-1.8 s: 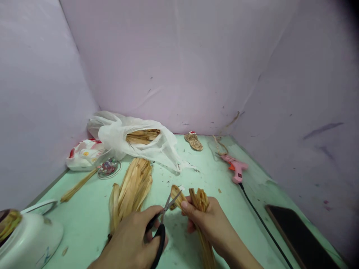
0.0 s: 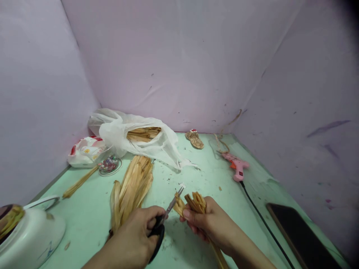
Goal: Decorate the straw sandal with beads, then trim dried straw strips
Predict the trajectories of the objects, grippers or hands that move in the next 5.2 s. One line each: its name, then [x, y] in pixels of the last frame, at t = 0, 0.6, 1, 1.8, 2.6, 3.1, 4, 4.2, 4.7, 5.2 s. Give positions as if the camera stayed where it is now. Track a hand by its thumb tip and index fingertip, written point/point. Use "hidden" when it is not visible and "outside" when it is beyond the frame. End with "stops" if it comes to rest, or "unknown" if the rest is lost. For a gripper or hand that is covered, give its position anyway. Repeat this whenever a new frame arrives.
black-handled scissors: [164, 217] [106, 177] [114, 181] [160, 197] [160, 207] [159, 215] [153, 199] [145, 194] [113, 177] [118, 174]
bundle of dried straw strips: [205, 222] [200, 219] [198, 217] [190, 228] [209, 223] [210, 221] [203, 218] [211, 214] [214, 202] [205, 207]
dried straw strip: hidden hidden hidden [177, 225] [188, 211] [188, 211] hidden hidden hidden hidden
left hand: [162, 239]/[169, 230] [111, 183]/[107, 182] [113, 188]/[116, 185] [171, 211]/[160, 196] unknown
right hand: [182, 212]/[187, 224] [175, 212]/[178, 221] [173, 211]/[181, 222] [171, 204]/[169, 213] [183, 205]/[190, 215] [181, 205]/[190, 216] [196, 190]/[198, 185] [210, 186]/[212, 178] [216, 182]/[219, 176] [207, 184]/[208, 179]

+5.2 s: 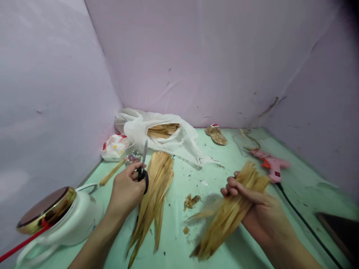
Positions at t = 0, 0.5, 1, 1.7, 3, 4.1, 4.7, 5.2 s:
black-handled scissors: [143, 167] [189, 201] [184, 210] [186, 211] [162, 182] [184, 211] [183, 214] [180, 212]
bundle of dried straw strips: [234, 207] [222, 218] [242, 217] [231, 215] [228, 218] [236, 214] [238, 213] [234, 210]
dried straw strip: hidden [207, 219] [250, 222] [238, 224] hidden hidden hidden hidden
dried straw strip: hidden hidden hidden hidden [175, 206] [220, 215] [220, 214] [218, 220]
left hand: [150, 177]/[147, 167] [209, 219]/[196, 200] [186, 234]/[193, 210] [191, 228]/[196, 214] [176, 195]/[167, 179] [188, 232]/[193, 228] [180, 233]/[191, 222] [180, 230]/[189, 225]
right hand: [236, 182]/[236, 178] [208, 198]/[205, 198] [224, 190]/[219, 188] [213, 204]/[214, 205] [209, 187]/[210, 195] [207, 200]/[208, 200] [207, 202]/[214, 206] [206, 205]/[210, 203]

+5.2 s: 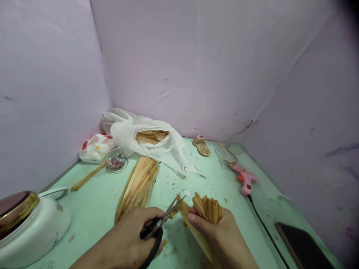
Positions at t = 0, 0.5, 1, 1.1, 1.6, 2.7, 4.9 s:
black-handled scissors: [160, 223] [159, 224] [160, 225] [160, 225] [160, 225] [160, 232] [135, 156]
bundle of dried straw strips: [211, 220] [210, 222] [210, 223] [210, 223] [207, 225] [207, 230] [211, 212]
dried straw strip: [196, 231] [196, 231] [195, 231] [195, 231] [196, 233] [188, 226] hidden
left hand: [158, 243]/[167, 237] [153, 242]/[165, 234] [159, 239]/[163, 244] [161, 238]/[163, 244] [160, 247]/[168, 246] [159, 260]/[173, 234] [136, 164]/[138, 157]
right hand: [187, 215]/[190, 213] [187, 213]/[190, 212] [186, 216]/[189, 215] [186, 216]/[190, 215] [186, 213]/[188, 214] [183, 224]/[192, 236] [202, 192]/[204, 191]

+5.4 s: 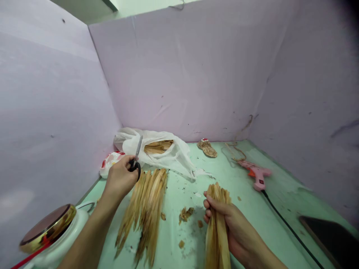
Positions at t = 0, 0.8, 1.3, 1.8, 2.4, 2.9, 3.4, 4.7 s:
black-handled scissors: [136, 160] [148, 173] [144, 164] [191, 198] [177, 208] [188, 206] [186, 210] [183, 228]
bundle of dried straw strips: [218, 220] [219, 230] [217, 237] [213, 229] [233, 219] [229, 209] [232, 213] [222, 218]
pile of dried straw strips: [146, 208] [152, 188] stops
dried straw strip: hidden hidden [154, 191] [201, 224] [215, 198] [208, 198] [208, 202] [198, 216]
left hand: [139, 170]/[141, 160] [149, 176]/[146, 175] [152, 175]/[147, 162] [205, 214]/[195, 200] [181, 220]/[184, 222] [190, 223]/[192, 225] [184, 229]/[195, 225] [186, 256]/[194, 237]
right hand: [204, 195]/[205, 194] [205, 198]/[205, 196] [203, 200]/[205, 202] [195, 206]/[200, 203] [210, 190]/[213, 189] [207, 200]/[205, 198] [208, 200]/[207, 199] [202, 217]/[205, 217]

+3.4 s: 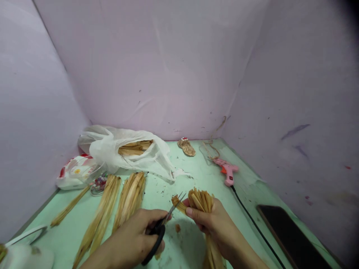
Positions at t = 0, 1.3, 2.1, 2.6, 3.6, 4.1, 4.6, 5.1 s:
black-handled scissors: [163, 223] [160, 241] [117, 198] [121, 198] [79, 200] [133, 220] [127, 208] [161, 215]
bundle of dried straw strips: [208, 219] [198, 225] [194, 216] [196, 215] [196, 219] stops
dried straw strip: [185, 210] [175, 227] hidden hidden hidden hidden hidden hidden
dried straw strip: hidden hidden hidden hidden [127, 231] [135, 222] [141, 216] [185, 217]
left hand: [159, 248]/[172, 240] outside/[171, 248] [124, 208]/[120, 197] [124, 206]/[123, 196] [101, 196]/[86, 185] [123, 228]/[129, 213] [142, 212]/[133, 202] [173, 226]/[167, 215]
right hand: [185, 209]/[185, 206] [179, 227]/[182, 226] [177, 216]/[182, 212] [179, 210]/[184, 211] [178, 211]/[182, 212] [178, 213]/[183, 213] [178, 210]/[180, 211] [181, 206]/[183, 208]

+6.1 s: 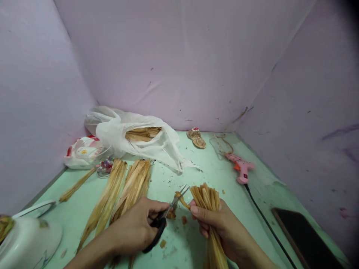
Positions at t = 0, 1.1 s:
black-handled scissors: [165, 214] [122, 167]
left hand: [169, 235]/[179, 231] [125, 178]/[126, 167]

